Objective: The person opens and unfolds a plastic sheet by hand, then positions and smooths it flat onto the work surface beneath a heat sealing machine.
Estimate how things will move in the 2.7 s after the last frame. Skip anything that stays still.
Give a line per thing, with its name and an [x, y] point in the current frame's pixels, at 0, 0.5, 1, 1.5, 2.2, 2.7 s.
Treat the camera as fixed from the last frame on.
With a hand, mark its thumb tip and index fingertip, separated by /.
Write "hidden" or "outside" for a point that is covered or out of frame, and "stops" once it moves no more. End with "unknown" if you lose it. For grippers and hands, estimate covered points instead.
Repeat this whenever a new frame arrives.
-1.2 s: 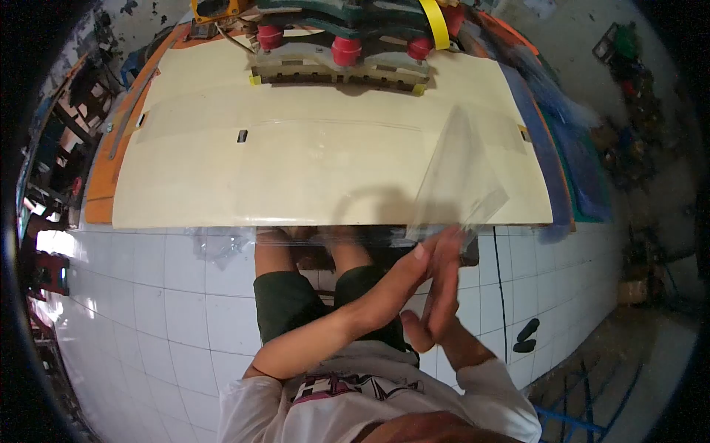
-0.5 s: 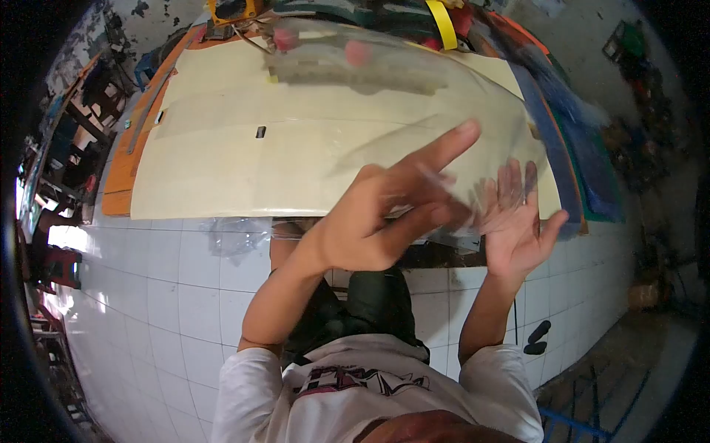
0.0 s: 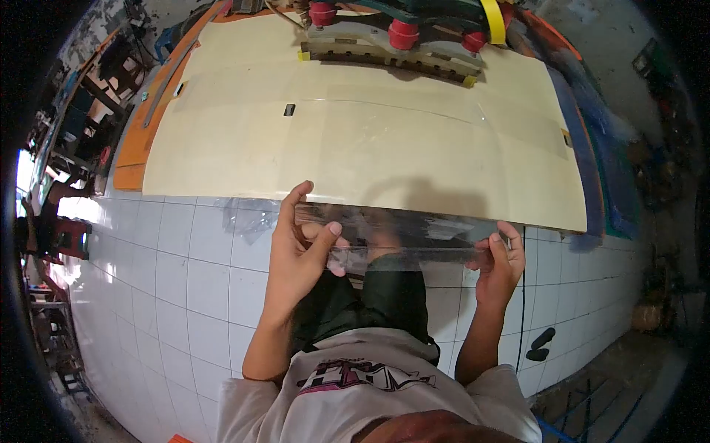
clear plastic sheet: [408, 216] [387, 192] [385, 156] [372, 146] stops
left hand: [340, 225]/[313, 185] [302, 171]/[284, 136] [305, 85]/[300, 70] [308, 82]/[299, 85] [313, 78]/[304, 91] [308, 79]/[295, 92]
right hand: [493, 234]/[496, 223] [495, 196]/[494, 172] [476, 111]/[472, 106] [466, 112]/[461, 102] [469, 107]/[461, 99] [464, 93]/[462, 92]

